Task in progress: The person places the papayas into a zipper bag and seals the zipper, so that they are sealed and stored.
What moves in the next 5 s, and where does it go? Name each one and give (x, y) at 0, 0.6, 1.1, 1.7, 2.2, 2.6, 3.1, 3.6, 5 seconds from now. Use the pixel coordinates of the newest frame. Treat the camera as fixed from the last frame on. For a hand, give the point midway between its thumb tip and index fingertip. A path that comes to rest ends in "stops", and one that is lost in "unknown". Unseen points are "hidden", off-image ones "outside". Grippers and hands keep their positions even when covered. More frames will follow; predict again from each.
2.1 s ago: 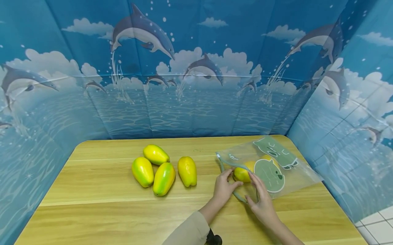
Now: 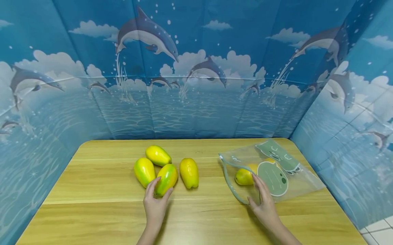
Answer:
yellow papaya with green stripe: (166, 180) (165, 180) (164, 179) (165, 179) (167, 177) (179, 173) (200, 176) (221, 185) (236, 186)
yellow papaya: (247, 175) (247, 175) (247, 175) (247, 175) (247, 175) (247, 175) (247, 175) (247, 175) (250, 167)
left hand: (173, 183) (169, 187) (167, 188) (167, 186) (169, 184) (180, 181) (201, 184) (220, 190) (235, 188)

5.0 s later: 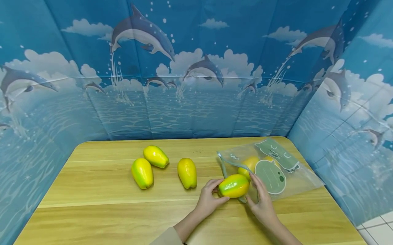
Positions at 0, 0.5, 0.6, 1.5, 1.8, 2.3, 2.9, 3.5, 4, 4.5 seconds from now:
yellow papaya with green stripe: (234, 186) (237, 184) (238, 184) (245, 182) (247, 183) stops
yellow papaya: (249, 167) (250, 162) (250, 162) (250, 159) stops
left hand: (233, 188) (238, 185) (239, 185) (245, 183) (248, 184) (252, 183) (252, 182) (239, 182) (208, 180) (178, 177)

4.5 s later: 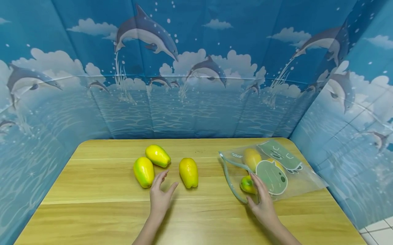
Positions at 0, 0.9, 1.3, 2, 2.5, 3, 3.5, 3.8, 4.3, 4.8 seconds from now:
yellow papaya with green stripe: (144, 172) (142, 173) (136, 173) (133, 172) (132, 172) (139, 168) (160, 167) (178, 169) (199, 172) (219, 178)
left hand: (179, 177) (151, 179) (142, 179) (137, 178) (136, 179) (142, 175) (162, 175) (179, 176) (200, 179) (219, 183)

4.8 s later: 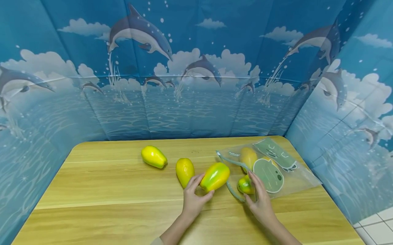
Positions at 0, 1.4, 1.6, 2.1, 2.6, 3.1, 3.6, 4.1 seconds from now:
yellow papaya with green stripe: (216, 177) (232, 175) (233, 175) (236, 175) (238, 174) (240, 172) (243, 171) (244, 171)
left hand: (215, 183) (234, 177) (235, 176) (237, 176) (239, 176) (242, 175) stops

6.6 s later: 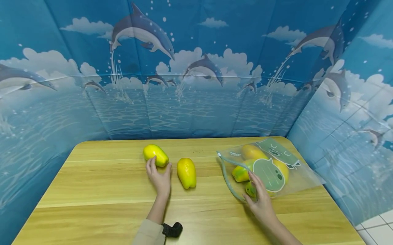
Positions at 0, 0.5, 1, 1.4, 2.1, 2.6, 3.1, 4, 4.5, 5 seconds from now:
yellow papaya with green stripe: (156, 156) (154, 156) (152, 156) (152, 157) (167, 150) (193, 156) (214, 170) (230, 184) (234, 182) (237, 180)
left hand: (169, 160) (165, 159) (159, 160) (158, 160) (171, 156) (195, 161) (215, 174) (230, 185) (234, 182) (237, 181)

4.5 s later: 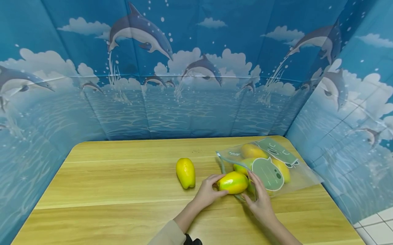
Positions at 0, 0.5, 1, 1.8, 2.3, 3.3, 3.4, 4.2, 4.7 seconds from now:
yellow papaya with green stripe: (233, 182) (236, 180) (240, 180) (246, 181) stops
left hand: (233, 182) (237, 181) (239, 180) (246, 181) (248, 180) (246, 179) (243, 179) (213, 178) (198, 179)

